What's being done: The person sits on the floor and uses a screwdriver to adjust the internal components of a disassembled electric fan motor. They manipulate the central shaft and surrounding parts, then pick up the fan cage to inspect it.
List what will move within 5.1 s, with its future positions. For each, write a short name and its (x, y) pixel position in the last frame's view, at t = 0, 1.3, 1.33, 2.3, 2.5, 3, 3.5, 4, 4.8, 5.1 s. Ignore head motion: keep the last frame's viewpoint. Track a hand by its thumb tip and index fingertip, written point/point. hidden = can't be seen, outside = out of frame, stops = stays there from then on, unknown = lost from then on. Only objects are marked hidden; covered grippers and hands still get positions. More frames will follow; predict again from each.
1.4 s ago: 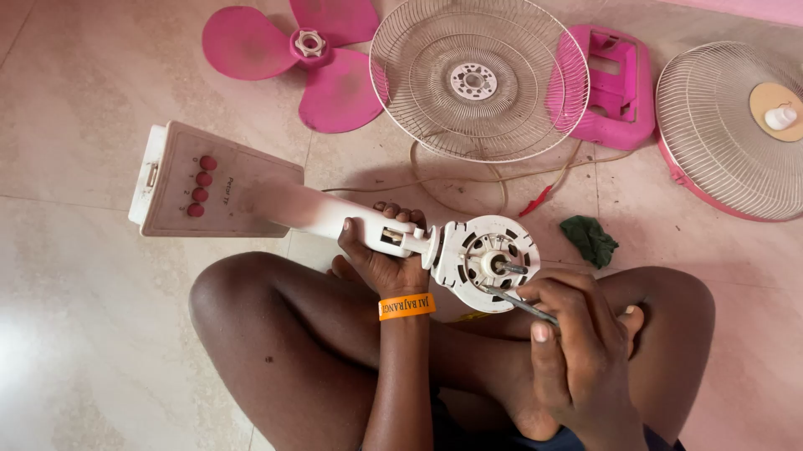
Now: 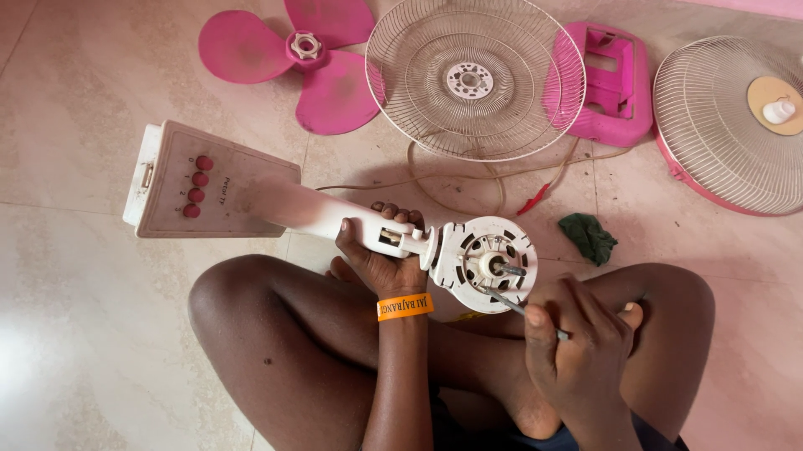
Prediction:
thin metal screwdriver: (527, 313) (496, 377) (497, 383) hidden hidden hidden hidden hidden hidden hidden
right hand: (529, 295)/(538, 308) (506, 320)/(509, 309) (507, 319)/(511, 308) (510, 349)/(512, 339) (475, 420)/(473, 407) (469, 425)/(468, 415) stops

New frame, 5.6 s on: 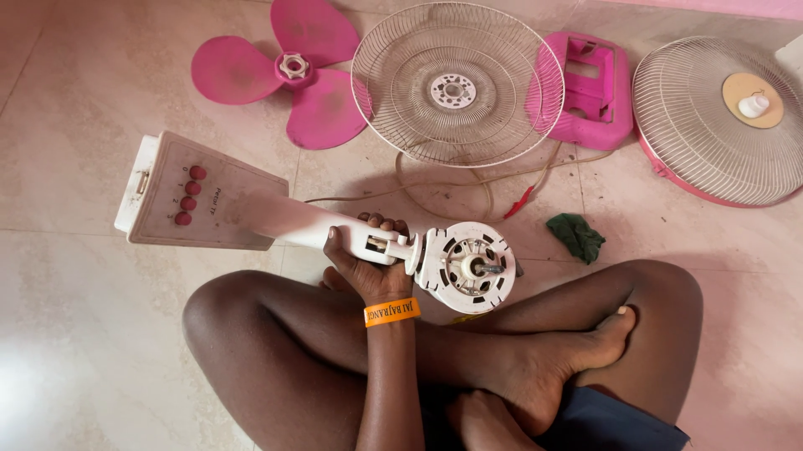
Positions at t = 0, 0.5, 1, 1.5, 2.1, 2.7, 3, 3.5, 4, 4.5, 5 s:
white fan body with motor and control panel: (316, 227) (316, 225) (316, 222) (316, 225) (334, 225) (356, 213) (355, 210) (348, 209) (348, 210) (340, 218) (341, 221)
thin metal screwdriver: hidden (492, 388) (539, 251) hidden hidden (512, 229) (511, 228) (506, 228) (507, 230) (490, 235) (491, 224)
left hand: (330, 231)/(364, 223) (330, 230)/(362, 221) (329, 227)/(362, 216) (331, 228)/(361, 215) (348, 225)/(383, 217) (386, 226)/(436, 216) (408, 234)/(439, 221) (420, 232)/(419, 214) (382, 223)/(409, 219) (365, 213)/(392, 220) (360, 217)/(390, 227)
right hand: (466, 425)/(469, 416) (513, 417)/(514, 408) (541, 262)/(540, 228) (491, 239)/(466, 236) (504, 234)/(490, 227) (509, 233)/(503, 219) (507, 237)/(501, 221) (507, 233)/(497, 222) (507, 233)/(497, 222) (494, 235)/(489, 225) (508, 234)/(489, 218)

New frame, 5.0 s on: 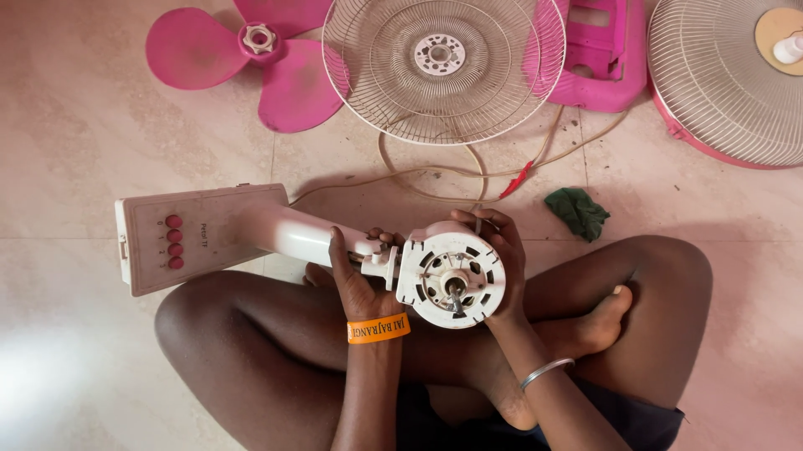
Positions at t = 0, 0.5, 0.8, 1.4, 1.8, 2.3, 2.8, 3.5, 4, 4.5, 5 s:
thin metal screwdriver: (479, 225) (476, 224) hidden hidden hidden hidden hidden (520, 209) (509, 212) (507, 206) (511, 226)
left hand: (331, 232)/(366, 237) (336, 239)/(362, 226) (346, 231)/(376, 229) (360, 238)/(385, 244) (388, 260)/(404, 271) (390, 290)/(400, 254) (397, 265)/(397, 247) (396, 251)/(405, 231) (392, 247)/(393, 221) stops
right hand: (498, 238)/(478, 217) (498, 236)/(475, 216) (511, 227)/(482, 211) (514, 221)/(486, 208) (518, 223)/(489, 212) (515, 223)/(486, 213) (510, 220)/(485, 206) (515, 240)/(520, 200) (451, 308)/(501, 210) (458, 306)/(500, 204) (501, 258)/(521, 207)

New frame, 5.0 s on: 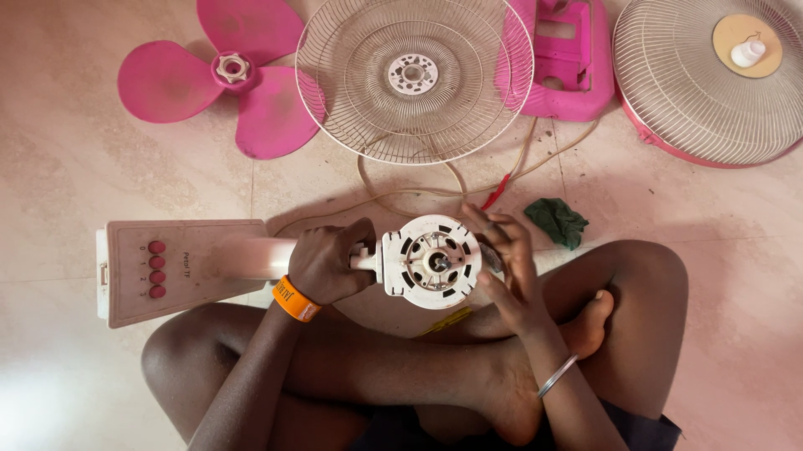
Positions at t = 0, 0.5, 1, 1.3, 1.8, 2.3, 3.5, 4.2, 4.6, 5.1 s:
thin metal screwdriver: (484, 241) (546, 273) (481, 297) (475, 293) (467, 291) (466, 290) (467, 295) (469, 311) (479, 305) (483, 293)
right hand: (476, 273)/(493, 221) (543, 275)/(545, 268) (481, 301)/(492, 294) (469, 295)/(479, 295) (466, 295)/(473, 281) (466, 297)/(473, 282) (456, 298)/(476, 288) (450, 308)/(456, 290) (451, 299)/(459, 289) (468, 295)/(464, 284)

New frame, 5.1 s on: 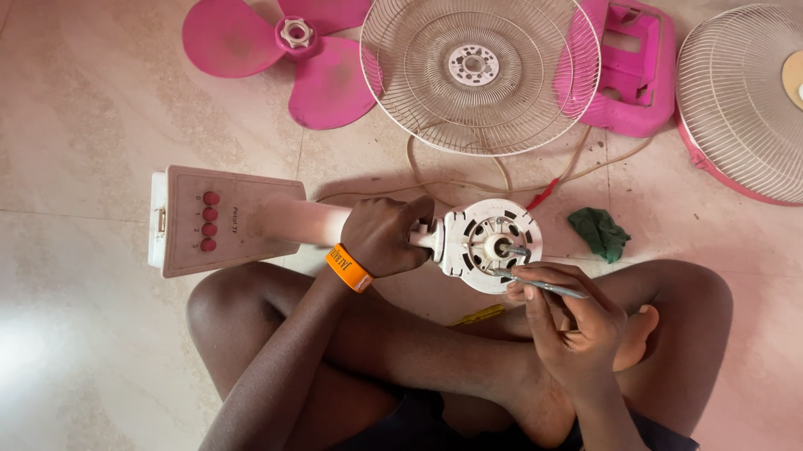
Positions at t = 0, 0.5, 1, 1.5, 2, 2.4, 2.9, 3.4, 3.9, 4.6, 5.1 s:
thin metal screwdriver: (542, 284) (538, 292) (542, 288) (543, 291) (548, 298) (549, 291) (536, 282) (552, 289) (538, 284) (529, 282) (528, 265)
right hand: (525, 285)/(524, 273) (513, 288)/(531, 279) (513, 285)/(524, 269) (523, 292)/(525, 273) (515, 284)/(533, 285) (514, 275)/(526, 287) (506, 264)/(516, 282) (508, 275)/(524, 272) (516, 283)/(513, 268) (515, 280)/(507, 275) (511, 271)/(526, 287)

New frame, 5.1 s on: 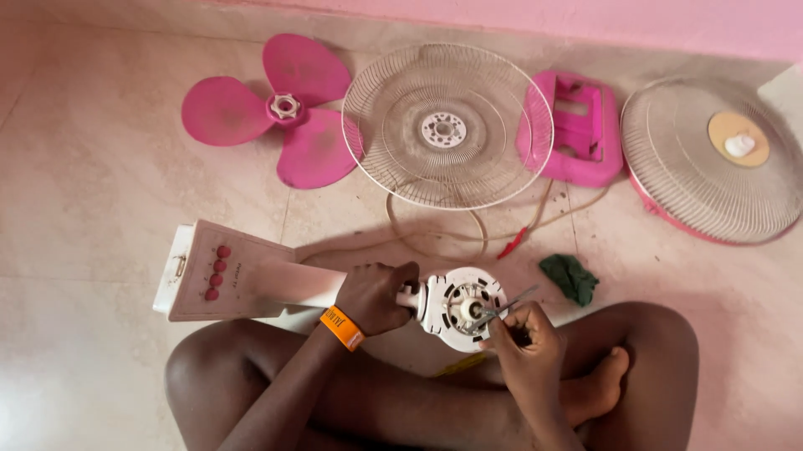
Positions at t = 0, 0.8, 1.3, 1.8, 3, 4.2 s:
thin metal screwdriver: (504, 308) (531, 278) (531, 271) (532, 262) (499, 263) (500, 299)
left hand: (408, 304)/(411, 283) (403, 295)/(404, 269) (394, 304)/(423, 266) (406, 303)/(424, 265) (333, 277)/(350, 268) (316, 274)/(348, 271)
right hand: (490, 314)/(505, 328) (537, 289)/(544, 278) (513, 269)/(520, 269) (557, 258)/(557, 238) (505, 267)/(504, 252) (522, 307)/(534, 297)

